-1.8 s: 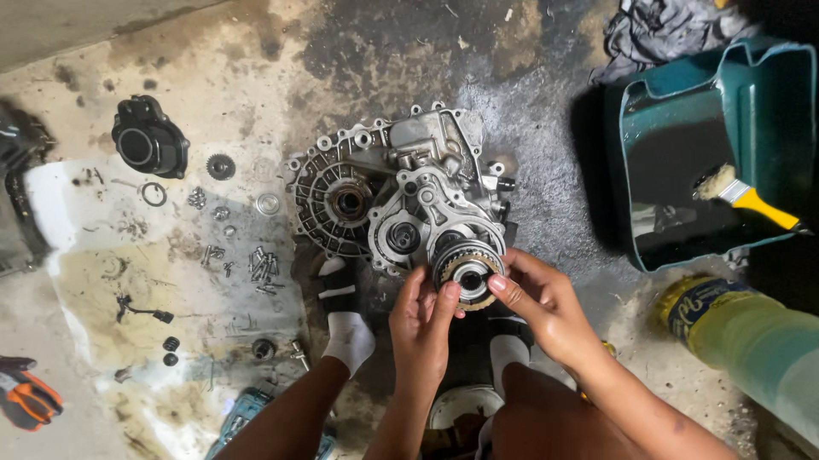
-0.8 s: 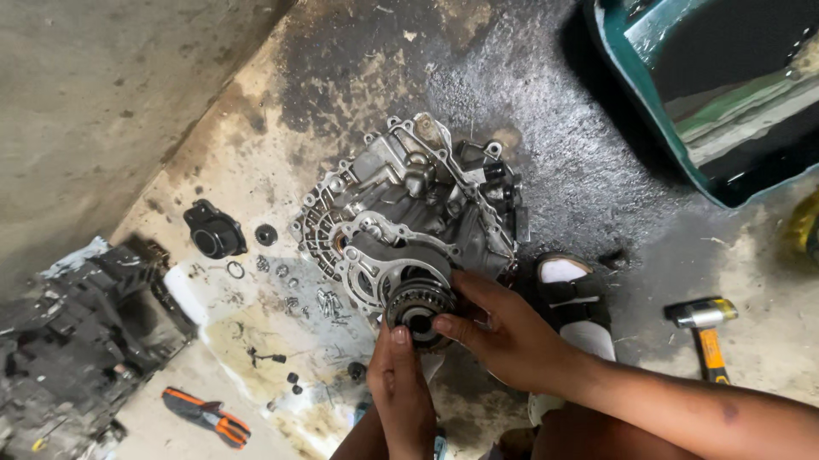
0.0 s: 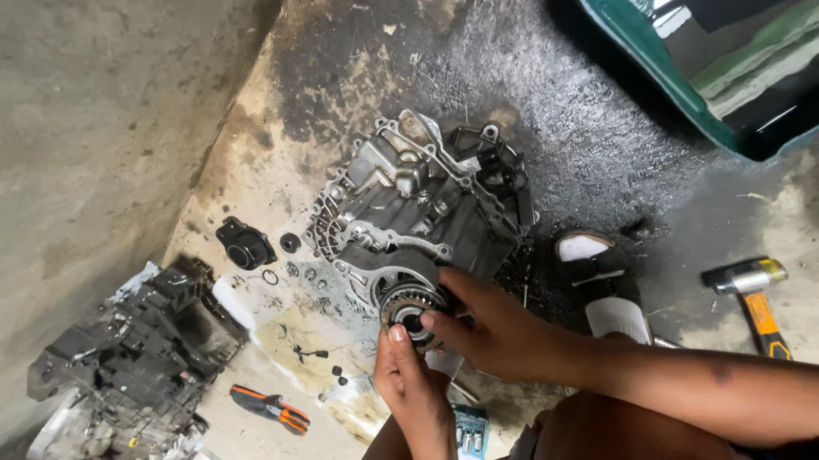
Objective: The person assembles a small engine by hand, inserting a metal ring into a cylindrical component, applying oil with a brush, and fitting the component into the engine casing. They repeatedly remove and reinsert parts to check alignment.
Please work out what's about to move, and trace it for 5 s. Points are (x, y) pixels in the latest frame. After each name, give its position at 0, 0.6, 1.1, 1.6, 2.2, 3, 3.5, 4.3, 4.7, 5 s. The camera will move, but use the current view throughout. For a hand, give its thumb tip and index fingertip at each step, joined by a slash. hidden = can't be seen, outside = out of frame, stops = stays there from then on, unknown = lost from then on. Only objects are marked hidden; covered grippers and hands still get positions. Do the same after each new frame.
round steel synchronizer gear assembly: (413, 316) (451, 283) (491, 280) (518, 272) (504, 291) (536, 298) (585, 299) (491, 286) (493, 293) (477, 301)
toothed brass synchronizer ring: (412, 321) (456, 290) (498, 285) (526, 278) (511, 298) (544, 305) (595, 313) (496, 293) (498, 300) (482, 311)
silver shift fork: (388, 268) (388, 268) (388, 268) (388, 268) (388, 266) (414, 253) (410, 259) (418, 248) (393, 263) (384, 270)
left hand: (396, 329)/(421, 316) (434, 307)/(431, 297) (445, 353)/(448, 325) (446, 341)/(459, 313) (394, 282)/(412, 293) (420, 276)/(437, 281) (416, 276)/(425, 288) (420, 279)/(426, 269) (398, 294)/(412, 284) (386, 297)/(397, 293)
right hand: (425, 321)/(424, 294) (449, 286)/(459, 295) (527, 264)/(537, 267) (581, 260)/(598, 240) (484, 299)/(508, 284) (517, 313)/(543, 291) (581, 337)/(578, 269) (480, 297)/(487, 277) (483, 306)/(494, 290) (465, 318)/(471, 293)

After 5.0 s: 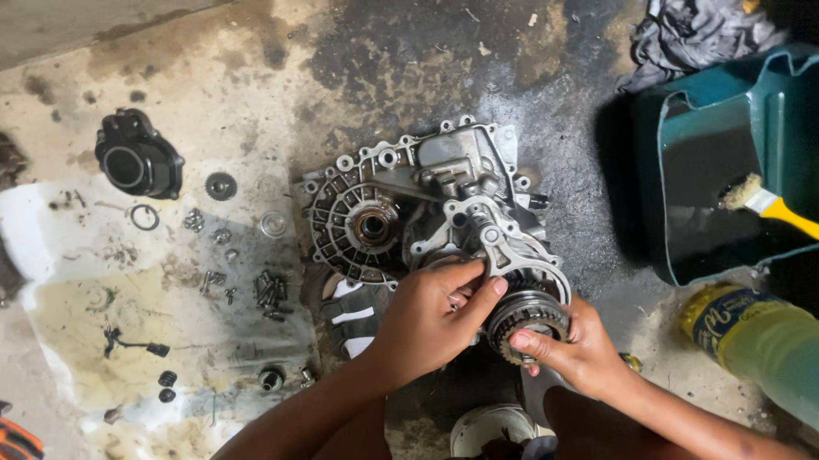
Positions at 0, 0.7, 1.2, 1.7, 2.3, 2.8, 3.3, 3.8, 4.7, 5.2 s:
round steel synchronizer gear assembly: (527, 325) (529, 329) (516, 348) (494, 352) (479, 356) (459, 366) (446, 358) (442, 354) (461, 344) (473, 349)
toothed brass synchronizer ring: (530, 335) (534, 342) (519, 362) (494, 365) (479, 367) (458, 378) (445, 368) (441, 365) (462, 354) (473, 358)
silver shift fork: (512, 261) (508, 271) (491, 286) (460, 297) (446, 305) (426, 309) (406, 299) (409, 293) (437, 286) (452, 289)
left hand: (499, 289)/(494, 289) (511, 336)/(480, 305) (479, 313)/(470, 306) (467, 363)/(436, 328) (443, 380)/(427, 311) (437, 370)/(390, 310) (413, 366)/(389, 326) (403, 366)/(386, 314) (424, 351)/(413, 306) (443, 360)/(424, 321)
right hand: (515, 338)/(512, 316) (511, 358)/(499, 314) (504, 377)/(489, 302) (504, 380)/(487, 308) (504, 381)/(464, 318) (524, 407)/(461, 356) (488, 370)/(460, 350) (477, 375)/(445, 326) (476, 362)/(454, 315) (481, 369)/(465, 320)

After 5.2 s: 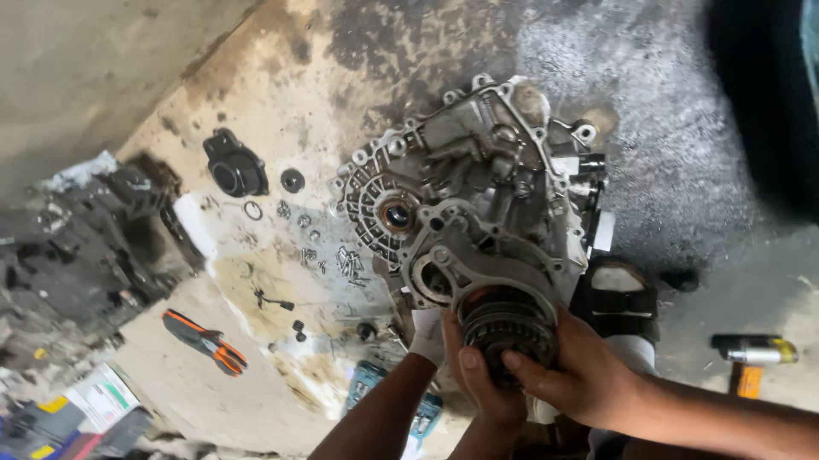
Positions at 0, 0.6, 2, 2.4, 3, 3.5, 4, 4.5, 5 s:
round steel synchronizer gear assembly: (507, 339) (524, 302) hidden outside outside outside outside outside (271, 458)
toothed brass synchronizer ring: (507, 349) (526, 310) hidden outside outside outside outside outside (260, 453)
silver shift fork: (480, 276) (501, 245) hidden hidden hidden hidden hidden hidden hidden
left hand: (470, 350)/(460, 305) (462, 278)/(491, 278) outside outside outside/(249, 442) outside/(163, 438) outside/(154, 439) outside/(173, 432) outside/(220, 402)
right hand: (511, 363)/(500, 307) (525, 315)/(527, 310) unknown

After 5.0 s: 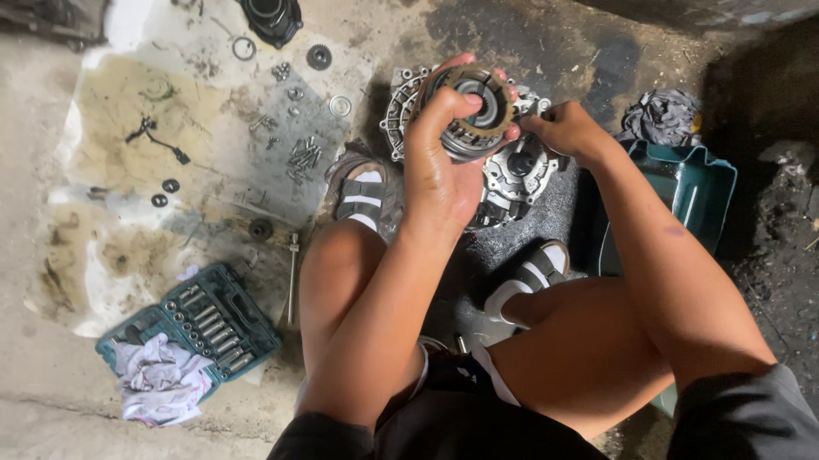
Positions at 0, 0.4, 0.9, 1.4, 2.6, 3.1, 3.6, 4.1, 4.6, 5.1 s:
round steel synchronizer gear assembly: (468, 111) (489, 152) (498, 200) (507, 206) (497, 224) (499, 221) (514, 194) (520, 197) (491, 173) (508, 178)
toothed brass synchronizer ring: (472, 101) (494, 148) (498, 200) (507, 206) (498, 226) (499, 224) (514, 197) (520, 200) (489, 175) (507, 180)
silver shift fork: hidden (513, 105) (540, 128) (543, 134) (512, 143) (519, 148) (526, 152) (536, 156) (507, 144) (510, 150)
left hand: (464, 102)/(470, 59) (488, 140)/(501, 120) (495, 196)/(517, 169) (505, 203)/(521, 173) (528, 98)/(512, 131) (532, 86)/(510, 129) (544, 90)/(520, 128) (553, 93)/(534, 130) (513, 68)/(492, 116) (522, 78)/(503, 121)
right hand: (523, 120)/(534, 133) (513, 110)/(521, 130) (551, 115)/(565, 127) (522, 199)/(499, 201) (501, 218)/(499, 220) (504, 216)/(502, 220) (522, 185)/(511, 187) (527, 186)/(522, 186) (492, 170)/(498, 176) (512, 170)/(508, 172)

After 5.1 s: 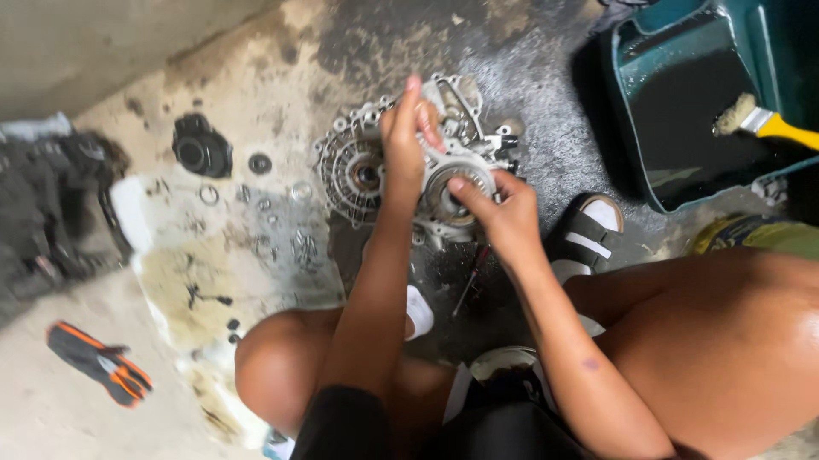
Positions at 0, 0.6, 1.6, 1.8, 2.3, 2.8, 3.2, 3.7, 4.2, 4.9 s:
round steel synchronizer gear assembly: (458, 193) (475, 178) (477, 170) (480, 169) (479, 178) (480, 182) (472, 187) (478, 210) (522, 298) (522, 322)
toothed brass synchronizer ring: (458, 195) (475, 178) (477, 170) (480, 169) (480, 180) (481, 184) (472, 191) (482, 212) (525, 300) (525, 328)
silver shift fork: (443, 161) (462, 144) (457, 139) (457, 139) (457, 139) (457, 142) (480, 130) (476, 134) (476, 128) (438, 167)
left hand: (405, 82)/(421, 133) (419, 76)/(459, 116) (461, 169)/(463, 183) (463, 171)/(465, 180) (465, 180)/(466, 182) (446, 147)/(440, 165) (465, 94)/(437, 89) (464, 102)/(457, 101) (465, 98)/(447, 93) (474, 318)/(479, 289)
right hand: (454, 186)/(458, 182) (469, 171)/(469, 176) (472, 160)/(473, 168) (475, 158)/(475, 166) (479, 168)/(475, 171) (478, 171)/(473, 172) (471, 177)/(468, 173) (483, 202)/(475, 198) (524, 291)/(516, 280) (524, 325)/(519, 296)

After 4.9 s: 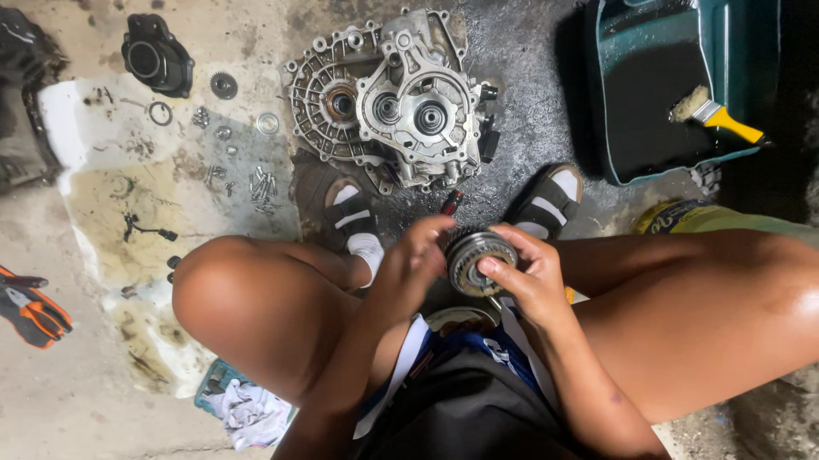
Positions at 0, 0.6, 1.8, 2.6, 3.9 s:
round steel synchronizer gear assembly: (481, 263) (495, 319) (499, 317) (497, 344) (474, 366)
toothed brass synchronizer ring: (482, 270) (497, 323) (502, 318) (506, 347) (587, 358)
left hand: (437, 246)/(445, 224) (486, 327)/(479, 301) (465, 291)/(506, 286) (490, 306)/(519, 294) (449, 339)/(504, 337)
right hand: (483, 265)/(481, 240) (522, 320)/(496, 280) (512, 308)/(537, 293) (494, 390)/(505, 325) (637, 399)/(573, 320)

